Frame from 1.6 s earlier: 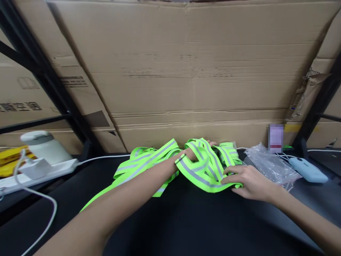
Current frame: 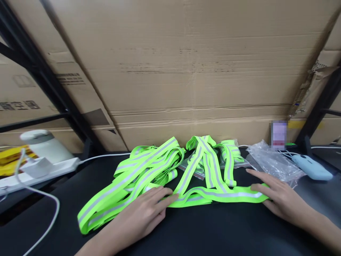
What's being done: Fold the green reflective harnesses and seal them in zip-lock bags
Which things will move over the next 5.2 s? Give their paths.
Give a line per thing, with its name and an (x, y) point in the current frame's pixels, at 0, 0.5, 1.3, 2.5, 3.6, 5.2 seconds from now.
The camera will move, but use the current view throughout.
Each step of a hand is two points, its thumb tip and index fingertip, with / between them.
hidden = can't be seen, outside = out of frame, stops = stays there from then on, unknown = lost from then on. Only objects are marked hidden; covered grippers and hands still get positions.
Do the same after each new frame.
green reflective harness: (209, 179) (209, 182) (208, 181) (209, 168) (211, 172) (212, 188)
left hand: (162, 206)/(179, 202) (159, 207)/(163, 204) (150, 211)/(159, 204) (170, 165)/(168, 161) (164, 182)/(167, 171) (164, 214)/(164, 214)
right hand: (264, 192)/(251, 190) (267, 194)/(251, 187) (270, 194)/(263, 191) (255, 177)/(259, 181) (262, 164)/(264, 175) (262, 207)/(265, 205)

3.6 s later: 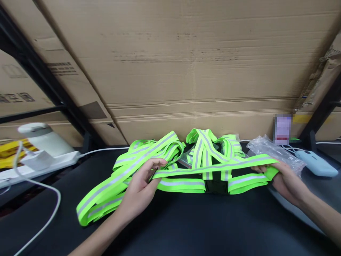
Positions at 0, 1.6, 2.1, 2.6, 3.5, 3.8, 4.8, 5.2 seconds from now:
green reflective harness: (210, 167) (211, 183) (212, 180) (211, 181) (212, 182) (212, 183) (212, 186) (211, 189)
left hand: (161, 176)/(165, 165) (162, 207)/(162, 207) (141, 209)/(170, 201) (145, 209)/(164, 204) (159, 203)/(162, 197) (158, 205)/(161, 200) (153, 207)/(156, 205) (146, 212)/(148, 210)
right hand: (264, 159)/(266, 171) (263, 202)/(265, 201) (278, 199)/(258, 188) (278, 196)/(270, 189) (275, 181)/(272, 180) (269, 199)/(263, 181) (282, 207)/(277, 192) (279, 221)/(271, 209)

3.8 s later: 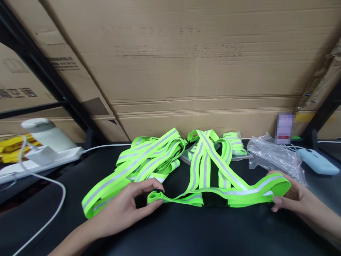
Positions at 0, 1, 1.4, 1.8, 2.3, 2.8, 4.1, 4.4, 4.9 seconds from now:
green reflective harness: (214, 179) (214, 182) (213, 185) (212, 184) (212, 186) (212, 186) (224, 187) (217, 188) (218, 184)
left hand: (162, 200)/(164, 195) (157, 202)/(159, 200) (150, 206)/(151, 204) (152, 207)/(153, 205) (153, 211)/(149, 214) (149, 205)/(150, 204) unknown
right hand: (271, 196)/(265, 178) (283, 204)/(278, 189) (280, 217)/(272, 205) (282, 211)/(274, 204) (284, 209)/(277, 200) (284, 207)/(277, 198) (265, 195)/(245, 179) (240, 188)/(229, 185) (248, 171)/(227, 179)

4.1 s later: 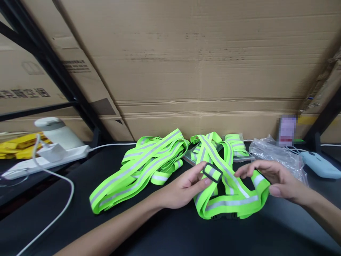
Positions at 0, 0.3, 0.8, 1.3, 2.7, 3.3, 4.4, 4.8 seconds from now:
green reflective harness: (226, 186) (219, 188) (220, 184) (220, 185) (214, 157) (215, 159) (228, 124) (235, 109)
right hand: (266, 195)/(247, 179) (242, 188)/(231, 185) (250, 172)/(229, 179) (240, 176)/(238, 185) (256, 151)/(253, 149) (259, 147)/(260, 145) (229, 108)/(227, 105) (256, 87)/(242, 85)

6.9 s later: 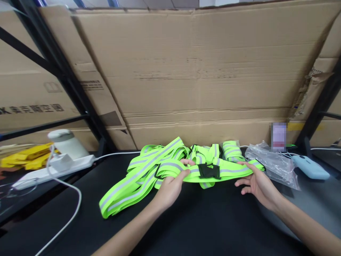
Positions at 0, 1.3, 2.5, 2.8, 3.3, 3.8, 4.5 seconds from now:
green reflective harness: (209, 168) (207, 196) (211, 180) (212, 184) (214, 189) (214, 191) (213, 201)
left hand: (191, 168)/(194, 166) (192, 170)/(179, 187) (200, 150)/(196, 147) (200, 160)/(191, 161) (214, 181)/(213, 167) (214, 180)/(212, 171) (218, 181)/(217, 179)
right hand: (242, 162)/(237, 163) (216, 165)/(220, 176) (221, 158)/(224, 155) (223, 159)/(229, 162) (216, 174)/(220, 171) unknown

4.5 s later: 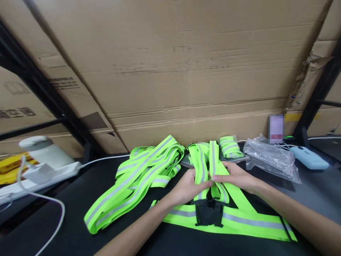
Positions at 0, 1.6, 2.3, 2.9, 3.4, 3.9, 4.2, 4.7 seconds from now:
green reflective harness: (212, 203) (214, 211) (214, 210) (215, 205) (215, 204) (215, 202) (214, 195) (214, 196)
left hand: (216, 182)/(216, 178) (220, 182)/(221, 181) (219, 184)/(220, 173) (211, 172)/(195, 182) (212, 173)/(205, 166) (209, 146)/(203, 147) (208, 136)/(206, 133) (203, 148)/(200, 152)
right hand: (211, 178)/(210, 173) (213, 166)/(223, 179) (215, 160)/(225, 171) (219, 162)/(223, 161) (218, 171)/(225, 169) (216, 165)/(217, 164) (223, 160)/(222, 160) (225, 159)/(225, 149)

